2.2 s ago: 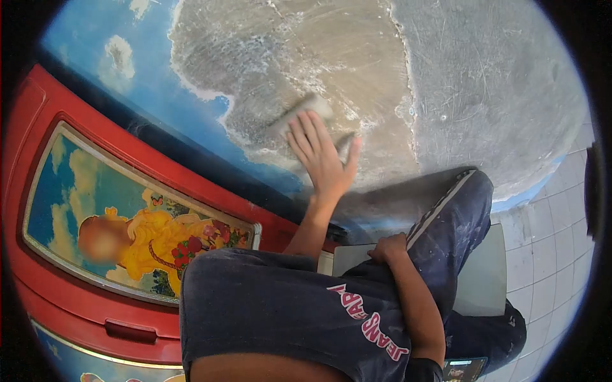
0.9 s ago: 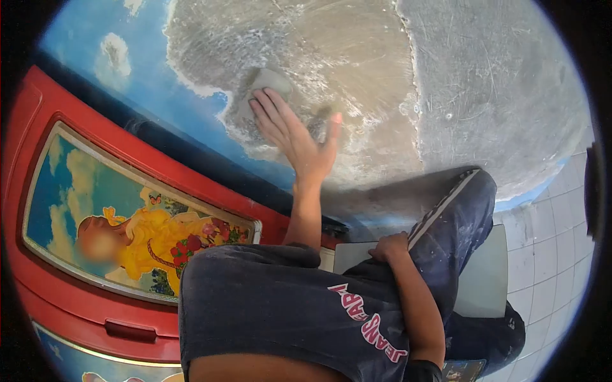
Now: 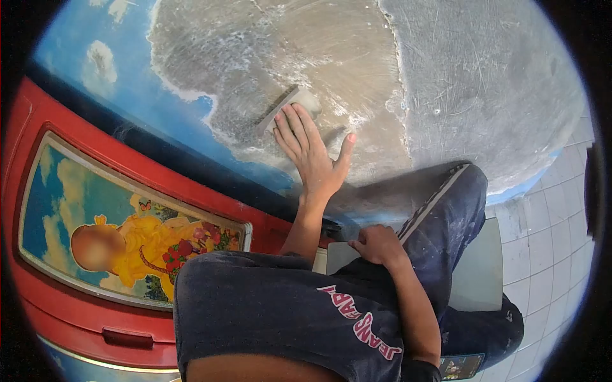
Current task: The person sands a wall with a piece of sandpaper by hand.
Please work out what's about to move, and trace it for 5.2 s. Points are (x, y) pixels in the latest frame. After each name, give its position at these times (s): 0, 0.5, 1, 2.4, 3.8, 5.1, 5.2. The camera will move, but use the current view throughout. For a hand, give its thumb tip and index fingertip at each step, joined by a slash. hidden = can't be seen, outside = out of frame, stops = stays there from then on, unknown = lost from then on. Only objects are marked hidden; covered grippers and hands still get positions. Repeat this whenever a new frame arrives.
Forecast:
gray folded sandpaper: (297, 112) (297, 112) (297, 113) (298, 115) (235, 88) (309, 106) (285, 96)
right hand: (353, 247)/(367, 247) outside/(377, 360) (424, 365)/(431, 355) outside (366, 222)/(361, 229) (362, 230)/(363, 234) (362, 230)/(362, 235)

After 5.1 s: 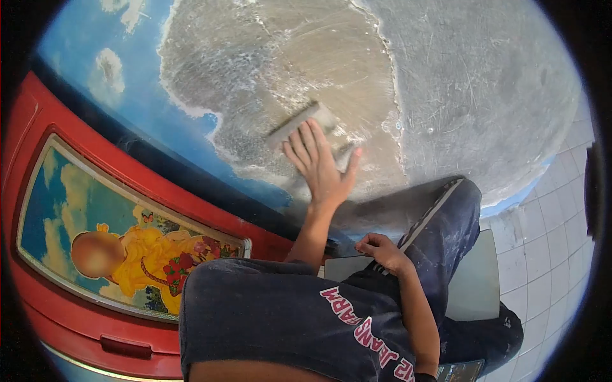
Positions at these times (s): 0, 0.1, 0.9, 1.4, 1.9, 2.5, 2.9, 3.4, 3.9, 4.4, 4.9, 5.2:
gray folded sandpaper: (310, 126) (287, 116) (310, 123) (292, 116) (271, 113) (274, 107) (259, 100) (284, 110) (294, 116) hidden hidden hidden
left hand: (355, 147)/(300, 118) (344, 137)/(282, 111) (360, 149)/(302, 117) (347, 137)/(286, 109) (333, 131)/(269, 109) (337, 125)/(273, 103) (329, 120)/(264, 97) (347, 131)/(285, 106) (353, 138)/(294, 113) unknown
right hand: (359, 245)/(360, 250) (359, 246)/(359, 250) (357, 248)/(359, 248) (358, 247)/(361, 248) (358, 246)/(360, 247) (359, 243)/(359, 240) (359, 244)/(357, 238) (359, 242)/(358, 238) (360, 251)/(360, 245) (363, 260)/(361, 252) stops

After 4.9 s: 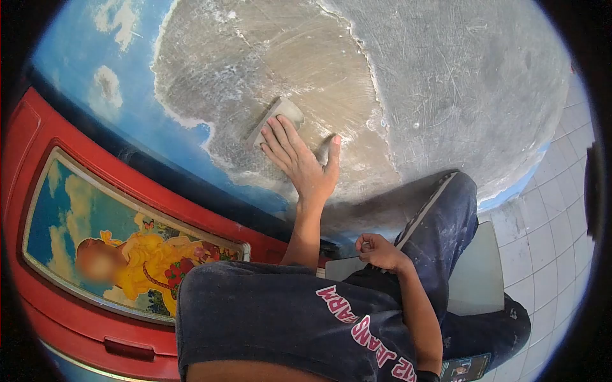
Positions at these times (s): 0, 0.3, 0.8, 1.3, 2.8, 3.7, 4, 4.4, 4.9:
gray folded sandpaper: hidden hidden (278, 115) (292, 125) (266, 122) (266, 130) (267, 134) (272, 138) (272, 131)
right hand: (361, 259)/(358, 252) (359, 258)/(357, 251) (360, 255)/(357, 250) (358, 246)/(355, 243) stops

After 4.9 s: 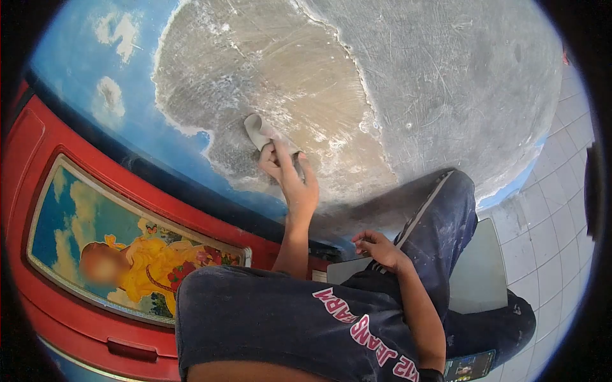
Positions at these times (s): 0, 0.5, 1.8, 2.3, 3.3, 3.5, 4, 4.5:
gray folded sandpaper: (269, 137) (281, 133) (284, 129) (280, 131) (257, 143) (249, 143) (261, 143) (259, 144)
left hand: (303, 156)/(273, 136) (319, 155)/(282, 135) (300, 156)/(292, 136) (309, 151)/(280, 134) (307, 150)/(254, 147) (301, 148)/(247, 143) (312, 152)/(257, 144) (316, 150)/(259, 149)

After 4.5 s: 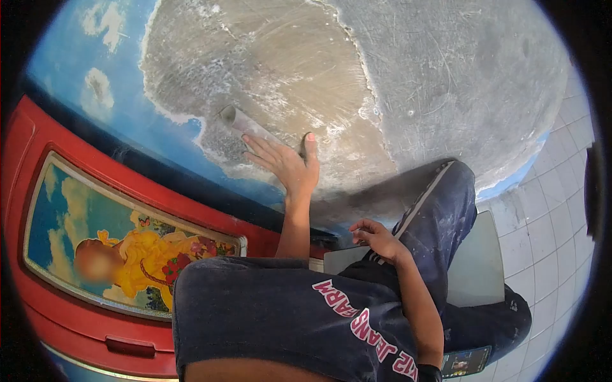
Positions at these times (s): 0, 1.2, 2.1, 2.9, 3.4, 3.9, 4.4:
gray folded sandpaper: (252, 131) hidden hidden hidden hidden (253, 130) (220, 120)

